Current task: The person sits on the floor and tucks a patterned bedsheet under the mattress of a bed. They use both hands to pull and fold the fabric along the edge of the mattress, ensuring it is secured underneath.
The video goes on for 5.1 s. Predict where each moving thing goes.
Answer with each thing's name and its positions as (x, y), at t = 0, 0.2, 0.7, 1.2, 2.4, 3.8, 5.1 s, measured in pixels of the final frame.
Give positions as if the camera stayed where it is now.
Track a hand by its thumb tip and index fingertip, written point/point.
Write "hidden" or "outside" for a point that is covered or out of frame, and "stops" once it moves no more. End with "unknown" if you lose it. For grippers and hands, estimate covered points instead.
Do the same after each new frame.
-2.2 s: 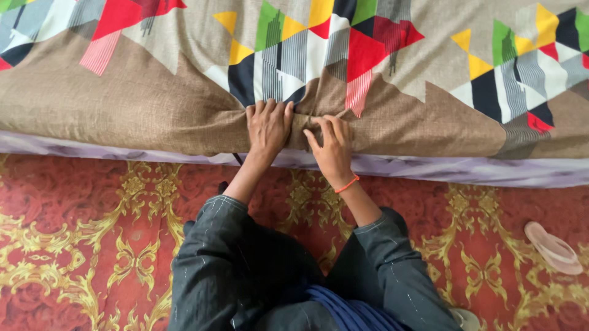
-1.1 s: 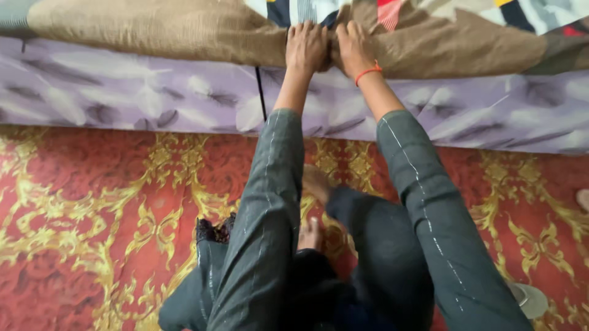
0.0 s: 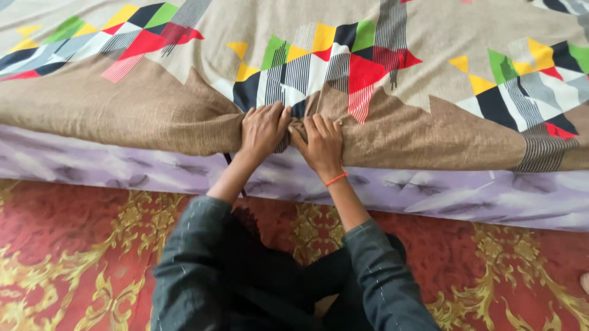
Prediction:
patterned bedsheet: (317, 72) (307, 67) (288, 62) (296, 63) (302, 66) (302, 70) (300, 71)
left hand: (288, 109)/(279, 118) (280, 108)/(271, 114) (236, 126)/(239, 119) (250, 142)/(249, 136) (245, 102)/(240, 103) (258, 104)/(255, 114) (248, 111)/(242, 120)
right hand: (289, 128)/(304, 123) (289, 129)/(304, 119) (294, 113)/(302, 109) (264, 110)/(274, 116) (262, 114)/(274, 112) (269, 135)/(280, 116) (265, 133)/(272, 122)

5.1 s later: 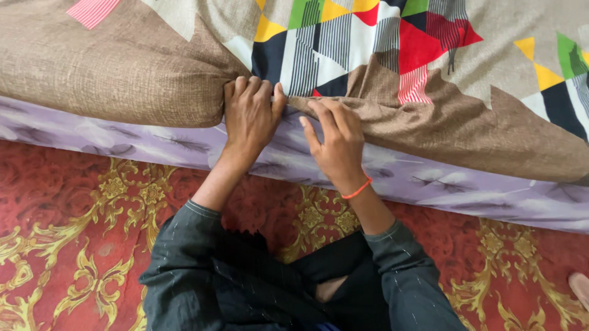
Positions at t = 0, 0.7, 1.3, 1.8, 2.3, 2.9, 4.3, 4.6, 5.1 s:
patterned bedsheet: (359, 44) (359, 45) (356, 44) (360, 43) (354, 43) (352, 48) (370, 50) (369, 50) (365, 50)
left hand: (280, 86)/(270, 96) (310, 90)/(302, 97) (308, 83)/(297, 96) (351, 104)/(341, 104) (359, 96)/(346, 108) (354, 95)/(342, 99) (345, 105)/(331, 112) (374, 119)/(362, 117) (373, 109)/(361, 115)
right hand: (304, 120)/(314, 106) (303, 113)/(317, 103) (372, 122)/(384, 110) (378, 103)/(384, 109) (382, 114)/(377, 103) (379, 117)/(382, 117) (367, 119)/(380, 121) (381, 112)/(378, 112) (384, 134)/(387, 127)

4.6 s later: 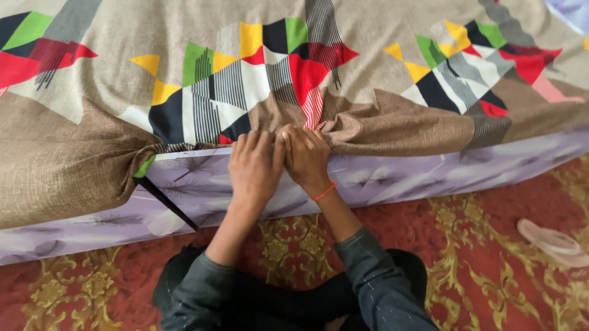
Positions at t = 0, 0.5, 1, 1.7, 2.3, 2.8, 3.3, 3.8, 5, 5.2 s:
patterned bedsheet: (256, 83) (253, 84) (251, 84) (252, 87) (252, 82) (245, 88) (242, 82) (243, 80) stops
left hand: (279, 140)/(270, 140) (278, 131)/(272, 138) (276, 130)/(269, 142) (304, 140)/(294, 146) (295, 134)/(279, 139) (209, 135)/(195, 150) (178, 123)/(170, 144) (151, 125)/(143, 140) (202, 125)/(194, 134) (201, 118)/(198, 132)
right hand: (284, 132)/(285, 132) (293, 150)/(294, 144) (302, 140)/(311, 139) (314, 136)/(318, 134) (341, 122)/(352, 134) (265, 147)/(273, 144) (253, 146)/(259, 138) (199, 145)/(218, 138) (203, 156)/(210, 138) (207, 155)/(210, 135)

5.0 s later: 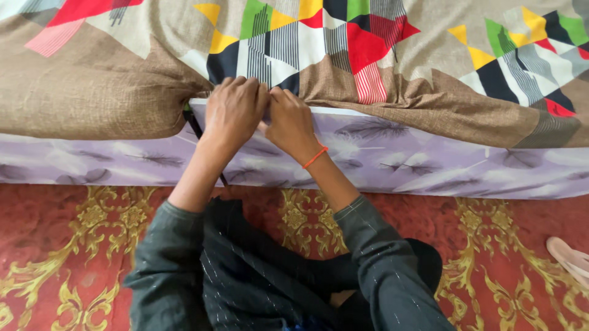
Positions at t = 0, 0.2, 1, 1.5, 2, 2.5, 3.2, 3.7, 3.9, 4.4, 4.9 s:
patterned bedsheet: (311, 48) (310, 47) (305, 48) (307, 51) (302, 52) (301, 54) (312, 59) (304, 58) (301, 57) stops
left hand: (261, 88)/(251, 97) (261, 81)/(255, 96) (251, 84)/(244, 98) (306, 100)/(295, 107) (303, 93)/(294, 102) (301, 95)/(291, 107) (338, 113)/(325, 121) (338, 105)/(328, 116) (339, 103)/(330, 111) (320, 115)/(312, 112) (270, 94)/(258, 103)
right hand: (256, 120)/(265, 103) (260, 119)/(266, 100) (292, 127)/(316, 117) (295, 124)/(314, 113) (315, 125)/(335, 113) (317, 128)/(341, 117) (327, 129)/(342, 122) (332, 132)/(343, 113) (350, 134)/(369, 119) (352, 115)/(368, 121) (353, 114)/(352, 111)

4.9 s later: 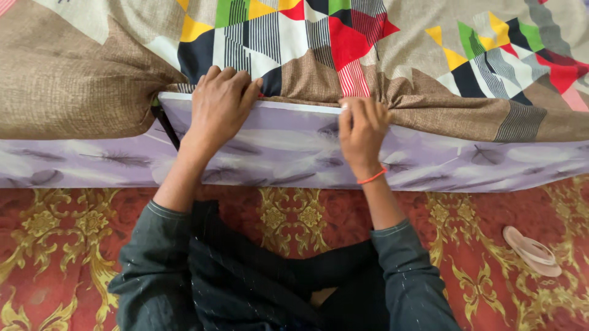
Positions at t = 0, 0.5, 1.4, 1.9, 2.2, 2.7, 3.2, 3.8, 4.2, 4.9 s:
left hand: (259, 81)/(246, 90) (258, 89)/(247, 104) (220, 81)/(196, 96) (217, 80)/(191, 102) (217, 85)/(201, 90) (239, 75)/(226, 96) (244, 84)/(230, 99) (299, 97)/(286, 104) (300, 94)/(288, 102) (337, 105)/(326, 110)
right hand: (343, 105)/(342, 102) (256, 112)/(272, 103) (245, 116)/(270, 100) (214, 111)/(231, 94) (220, 105)/(232, 94) (237, 112)/(249, 93) (286, 124)/(313, 113) (290, 128)/(308, 111) (310, 126)/(336, 114) (330, 125)/(343, 112)

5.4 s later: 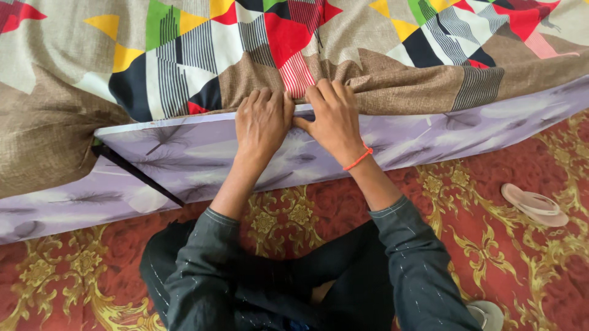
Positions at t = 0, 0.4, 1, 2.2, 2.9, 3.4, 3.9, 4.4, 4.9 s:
left hand: (289, 94)/(279, 103) (290, 97)/(280, 107) (317, 100)/(309, 105) (326, 98)/(317, 103) (340, 101)/(329, 101) (338, 104)/(324, 97) (337, 99)/(326, 107) stops
right hand: (295, 120)/(310, 100) (289, 126)/(311, 107) (305, 111)/(314, 91) (375, 88)/(376, 99) (381, 90)/(393, 91) (339, 88)/(340, 85) (376, 96)/(375, 105) (351, 114)/(359, 104) (353, 91)/(360, 105)

